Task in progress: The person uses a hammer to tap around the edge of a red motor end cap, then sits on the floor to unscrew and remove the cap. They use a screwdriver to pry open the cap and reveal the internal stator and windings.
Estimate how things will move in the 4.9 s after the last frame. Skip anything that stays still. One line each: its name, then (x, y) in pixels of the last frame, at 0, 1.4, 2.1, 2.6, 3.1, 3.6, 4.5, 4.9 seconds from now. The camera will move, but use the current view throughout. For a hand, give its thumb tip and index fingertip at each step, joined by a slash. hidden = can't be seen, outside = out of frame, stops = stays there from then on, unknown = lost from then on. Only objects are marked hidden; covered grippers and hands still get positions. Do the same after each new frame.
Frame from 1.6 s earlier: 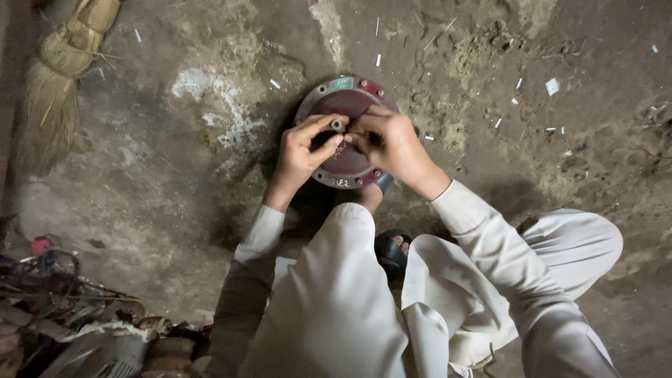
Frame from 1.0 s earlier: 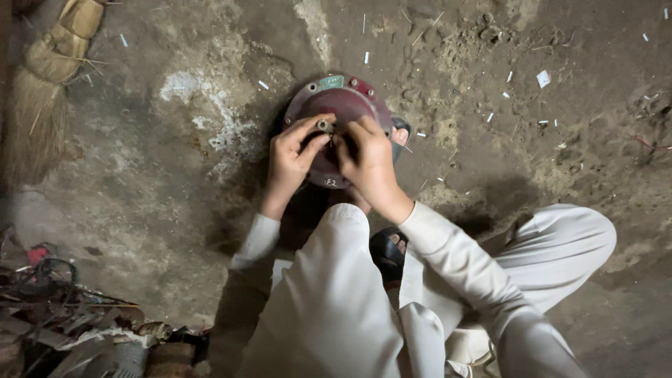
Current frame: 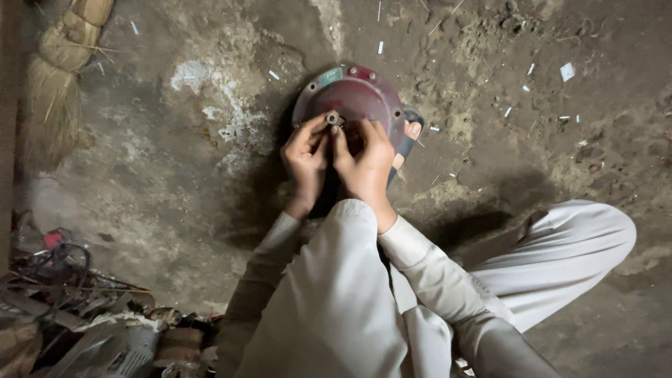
left hand: (331, 132)/(327, 116) (330, 129)/(325, 113) (337, 129)/(332, 109) (339, 127)/(334, 111) (343, 124)/(333, 108) (344, 123)/(336, 108) (335, 123)/(336, 106) (336, 129)/(331, 107)
right hand: (340, 133)/(348, 129) (349, 131)/(357, 127) (350, 135)/(358, 129) (353, 135)/(361, 129) (354, 132)/(359, 123) (355, 125)/(367, 121) (350, 131)/(358, 123) (350, 135)/(352, 121)

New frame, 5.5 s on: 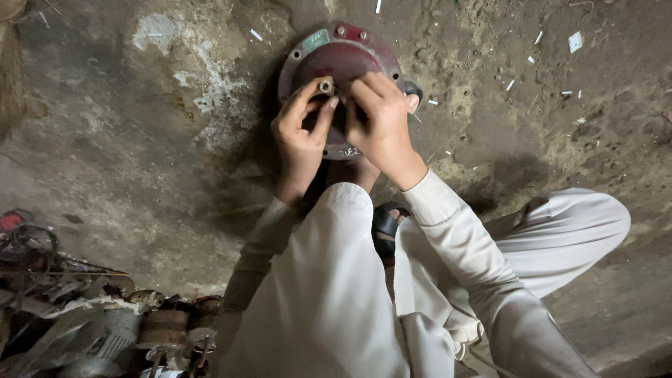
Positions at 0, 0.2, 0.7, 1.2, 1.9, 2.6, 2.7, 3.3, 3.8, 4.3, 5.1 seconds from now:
left hand: (329, 100)/(322, 80) (330, 100)/(322, 80) (329, 105)/(324, 83) (323, 112)/(319, 76) (329, 101)/(326, 78) (329, 104)/(325, 83) (329, 103)/(325, 84) (328, 98)/(328, 85) (335, 102)/(331, 82) (339, 105)/(331, 90) (309, 97)/(295, 99)
right hand: (347, 102)/(347, 96) (348, 102)/(355, 79) (346, 107)/(353, 67) (335, 108)/(348, 96) (345, 103)/(352, 89) (342, 106)/(351, 95) (344, 108)/(354, 95) (351, 117)/(349, 101) (340, 118)/(345, 77) (344, 125)/(331, 80) (383, 87)/(406, 82)

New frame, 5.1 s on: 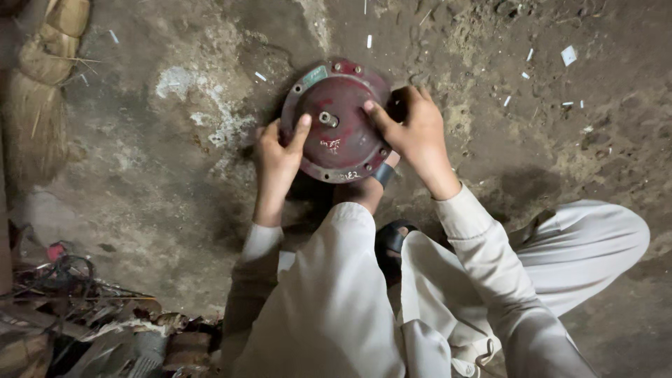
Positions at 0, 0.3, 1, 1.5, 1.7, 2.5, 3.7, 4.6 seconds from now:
round red motor housing: (337, 121) (331, 122) (318, 101) (312, 96) (311, 89) (306, 80) (320, 92) (329, 76)
left hand: (305, 121)/(293, 124) (312, 126)/(298, 122) (315, 123)/(281, 99) (290, 108)/(272, 91) (302, 122)/(257, 93) (309, 127)/(251, 84) (289, 102)/(264, 75) (330, 87)/(325, 57)
right hand: (370, 107)/(393, 101) (356, 106)/(389, 103) (312, 130)/(377, 50) (339, 71)/(365, 51) (335, 80)/(362, 51) (300, 144)/(358, 73) (347, 75)/(370, 55) (347, 91)/(360, 65)

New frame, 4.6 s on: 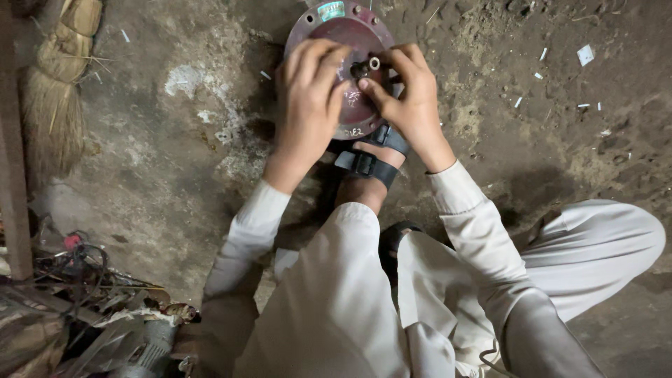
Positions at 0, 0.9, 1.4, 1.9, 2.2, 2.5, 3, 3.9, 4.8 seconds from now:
round red motor housing: (342, 69) (341, 70) (343, 72) (348, 60) (330, 40) (317, 27) stops
left hand: (342, 81)/(337, 50) (363, 84)/(361, 56) (365, 77)/(365, 57) (372, 84)/(371, 49) (340, 48)/outside outside unknown
right hand: (360, 85)/(375, 58) (370, 85)/(374, 62) (363, 94)/(374, 63) (365, 100)/(377, 53) (443, 121)/(450, 78) (439, 61)/(452, 31) (382, 36)/(392, 28) (399, 40)/(408, 38) (457, 73)/(453, 67)

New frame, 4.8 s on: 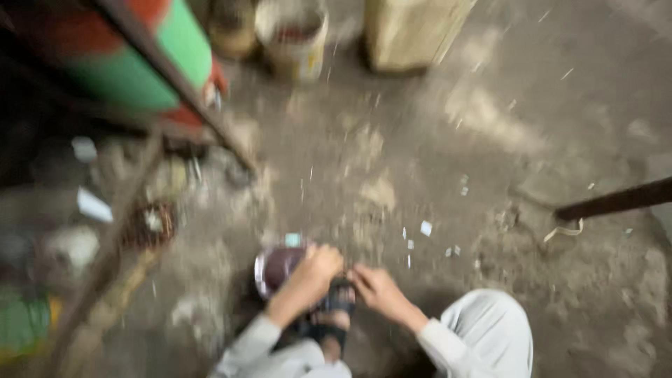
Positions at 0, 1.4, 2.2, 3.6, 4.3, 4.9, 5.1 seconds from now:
round red motor housing: (286, 272) (337, 285) (331, 286) stops
left hand: (332, 270)/(337, 263) (337, 272)/(338, 267) (333, 284)/(334, 265) stops
right hand: (350, 273)/(352, 271) (350, 305)/(348, 292) (350, 305)/(346, 293) (355, 298)/(346, 284) stops

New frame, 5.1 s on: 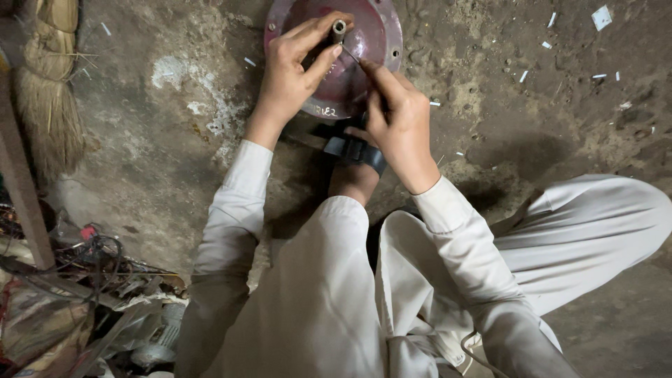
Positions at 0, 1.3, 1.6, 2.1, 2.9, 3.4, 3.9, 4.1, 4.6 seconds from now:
round red motor housing: (334, 49) (332, 46) (334, 46) (337, 41) (342, 40) (323, 27) (321, 22) (327, 25) (334, 25)
thin flat metal blade tool: (357, 61) (356, 56) (358, 54) (359, 55) (361, 52) (365, 49) (378, 17) (377, 28) (363, 25)
left hand: (338, 47)/(342, 13) (338, 41)/(340, 11) (338, 40)/(340, 10) (338, 39)/(346, 6) (340, 37)/(345, 4) (329, 28)/outside (329, 5)/outside outside (342, 29)/outside
right hand: (377, 90)/(365, 60) (372, 90)/(362, 58) (374, 83)/(366, 60) (376, 89)/(366, 59) (371, 87)/(366, 53) (376, 59)/(375, 50) (387, 38)/(391, 35) (382, 35)/(388, 20) (363, 45)/(370, 44)

